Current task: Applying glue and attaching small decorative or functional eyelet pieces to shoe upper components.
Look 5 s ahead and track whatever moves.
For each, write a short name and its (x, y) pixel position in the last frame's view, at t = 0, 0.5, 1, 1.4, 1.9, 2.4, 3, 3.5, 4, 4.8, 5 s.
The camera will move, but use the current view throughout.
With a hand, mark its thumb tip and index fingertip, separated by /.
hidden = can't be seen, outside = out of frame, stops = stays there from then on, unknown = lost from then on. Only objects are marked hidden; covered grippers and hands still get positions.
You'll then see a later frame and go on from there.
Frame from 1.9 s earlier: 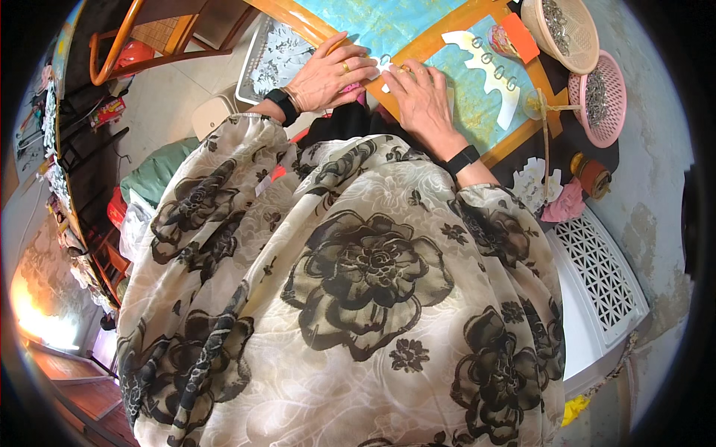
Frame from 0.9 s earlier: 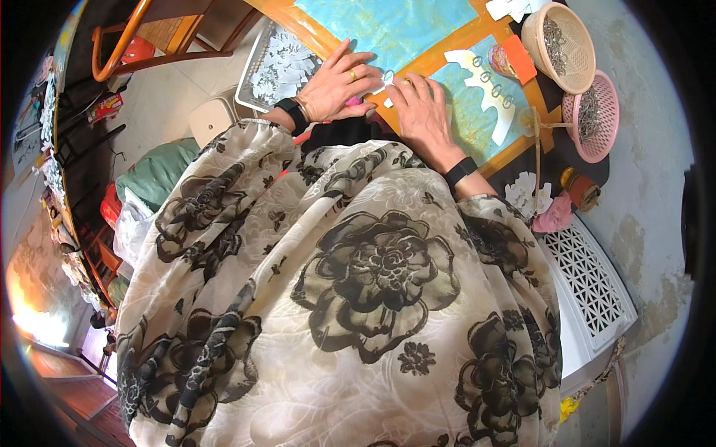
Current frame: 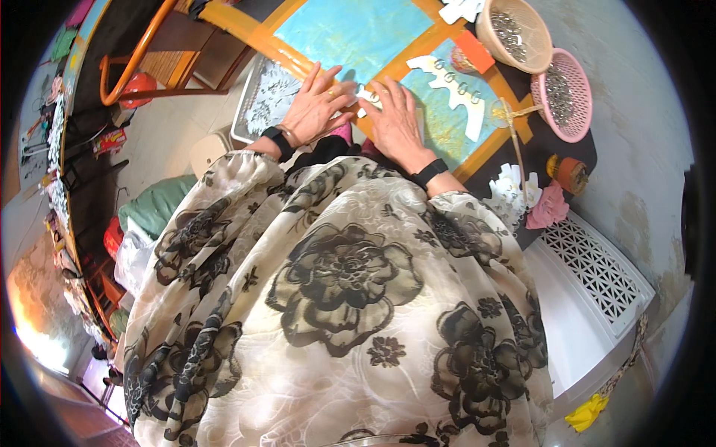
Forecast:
amber drinking bottle with brown sleeve: (568, 173) (568, 173) (568, 171) (574, 179) (648, 313) (620, 369) (616, 355) (636, 340) (611, 320) (557, 163) (556, 162)
white shoe upper piece with metal eyelets: (366, 97) (382, 110) (363, 113) (353, 108) (358, 105) (355, 106) (355, 107) (354, 107) stops
left hand: (346, 115)/(353, 98) (338, 100)/(339, 91) (313, 107)/(321, 98) (303, 102)/(307, 93) (311, 96)/(313, 88) (312, 99)/(312, 92) (310, 98)/(311, 92) (309, 95)/(310, 92) (305, 96)/(307, 92) (309, 100)/(310, 93) (303, 100)/(302, 86)
right hand: (371, 119)/(364, 101) (534, 161)/(568, 192) (553, 158)/(583, 189) (556, 165)/(590, 198) (518, 305)/(656, 260) (573, 419)/(580, 292) (576, 425)/(589, 311) (599, 419)/(594, 300) (579, 393)/(592, 283) (547, 152)/(576, 183) (547, 150)/(575, 183)

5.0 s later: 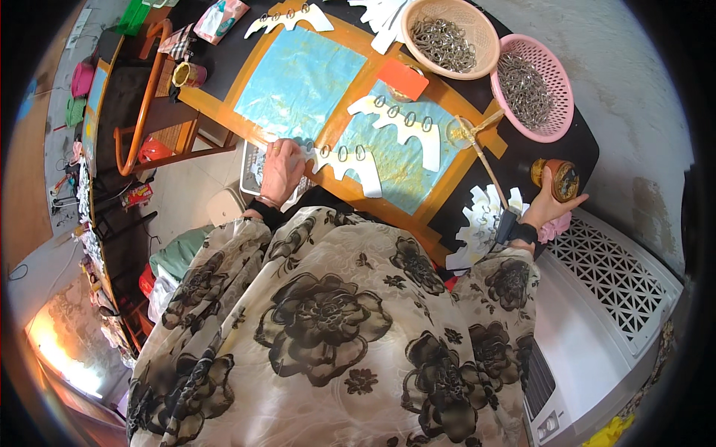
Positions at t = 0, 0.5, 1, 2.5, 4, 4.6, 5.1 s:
white shoe upper piece with metal eyelets: (343, 163) (350, 162) (346, 160) (340, 146) (338, 147) (337, 149) (344, 156)
left hand: (301, 162)/(298, 150) (311, 147)/(310, 145) (321, 135)/(327, 134) (333, 148)/(335, 139) (335, 147)/(327, 140) (337, 155)/(335, 130) (336, 154)/(337, 141)
right hand: (547, 167)/(584, 195) (497, 179)/(524, 172) (349, 159)/(347, 153) (347, 149)/(353, 149) (342, 142)/(345, 139) (343, 148)/(345, 146) (331, 157)/(330, 154)

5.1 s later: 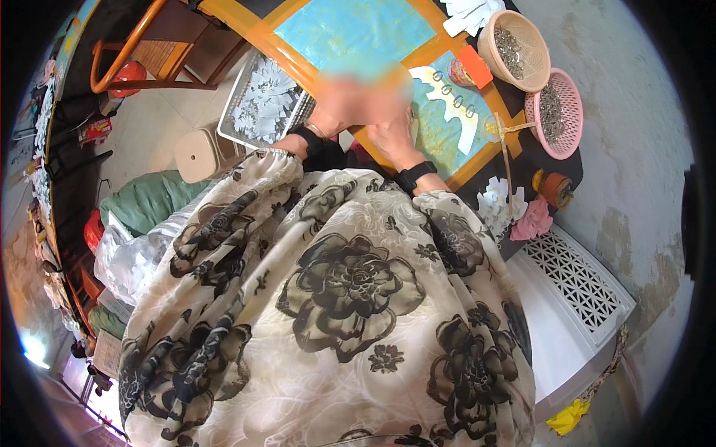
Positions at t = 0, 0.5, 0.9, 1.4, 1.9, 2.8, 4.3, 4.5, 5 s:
white shoe upper piece with metal eyelets: (378, 114) (383, 124) (387, 126) (391, 130) (389, 131) (385, 122) stops
right hand: (367, 110)/(368, 107) (386, 112)/(388, 102) (384, 112)/(385, 108) (389, 114)/(391, 110) (384, 110)/(385, 110) (388, 117)/(384, 108) stops

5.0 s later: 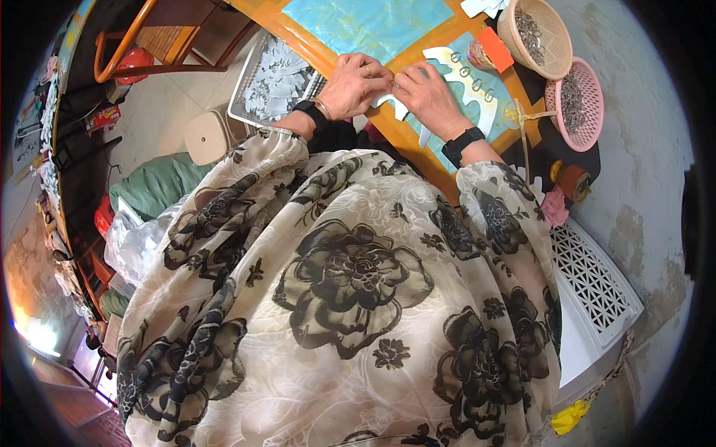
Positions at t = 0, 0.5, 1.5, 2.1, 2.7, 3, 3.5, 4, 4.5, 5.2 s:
white shoe upper piece with metal eyelets: (398, 105) (399, 103) (398, 107) (391, 96) (395, 99) (387, 91) (389, 90) (386, 91) stops
left hand: (379, 93)/(387, 88) (378, 112)/(385, 99) (376, 120)/(391, 101) (383, 86)/(393, 79) (376, 94)/(379, 86) (372, 94)/(378, 84) (381, 87)/(374, 80) (377, 88)/(372, 83) (373, 87)/(370, 76) (367, 84)/(365, 73)
right hand: (405, 96)/(401, 92) (411, 106)/(402, 92) (405, 109)/(396, 92) (400, 98)/(402, 89) (403, 108)/(395, 90) (400, 115)/(388, 94) (398, 118)/(387, 97) (395, 117)/(387, 96) (393, 116)/(385, 93) (392, 119)/(381, 92)

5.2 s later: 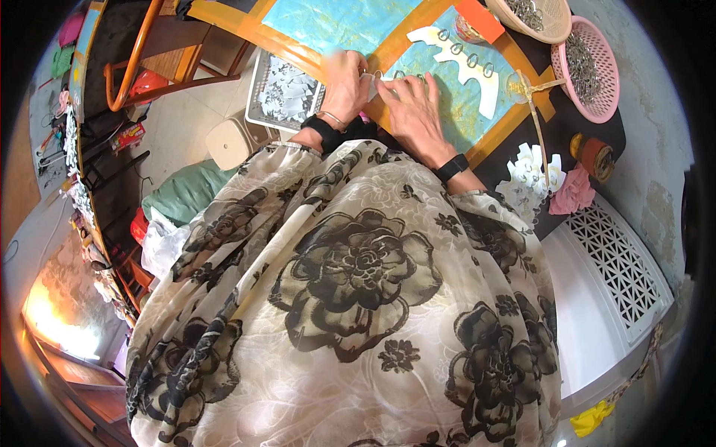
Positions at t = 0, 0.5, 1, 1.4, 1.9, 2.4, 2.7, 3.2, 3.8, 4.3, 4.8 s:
white shoe upper piece with metal eyelets: (383, 80) (379, 82) (413, 110) (418, 107) (393, 91) (391, 88) (396, 87) (393, 87) stops
left hand: (366, 76)/(362, 66) (357, 78)/(362, 72) (395, 115)/(409, 105) (403, 109)/(418, 98) (382, 91)/(394, 78) (382, 87)/(389, 77) (384, 85)/(389, 75) (388, 85)/(390, 77) (379, 84)/(385, 78) (379, 90)/(385, 84) (369, 108)/(383, 94)
right hand: (396, 109)/(381, 83) (390, 111)/(373, 85) (432, 133)/(422, 108) (431, 115)/(428, 106) (404, 91)/(406, 94) (401, 88)/(400, 83) (401, 87)/(400, 81) (400, 82)/(403, 79) (397, 89)/(396, 84) (398, 92)/(397, 87) (401, 106)/(398, 94)

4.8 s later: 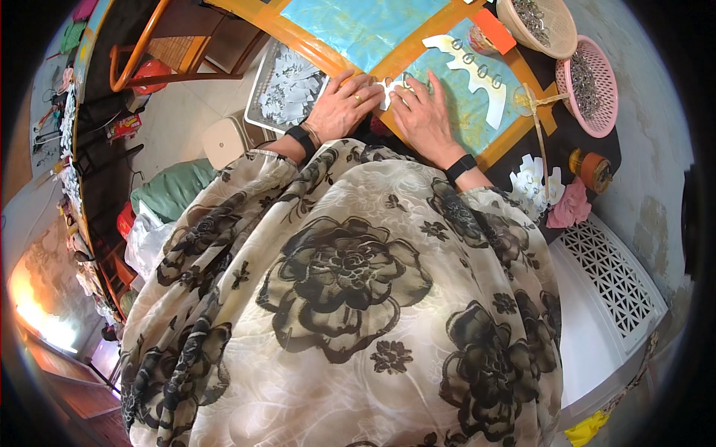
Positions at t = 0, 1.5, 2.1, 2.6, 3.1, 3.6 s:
white shoe upper piece with metal eyelets: (388, 91) (387, 86) (380, 93) (395, 64) (392, 75) (396, 69)
left hand: (366, 109)/(380, 96) (375, 85)/(373, 74) (378, 93)/(392, 79) (395, 58)/(392, 51) (386, 53)/(392, 62) (404, 83)/(397, 57)
right hand: (398, 108)/(395, 96) (394, 81)/(393, 65) (390, 100)/(397, 96) (398, 72)/(410, 75) (396, 84)/(405, 85) (403, 64)/(395, 72)

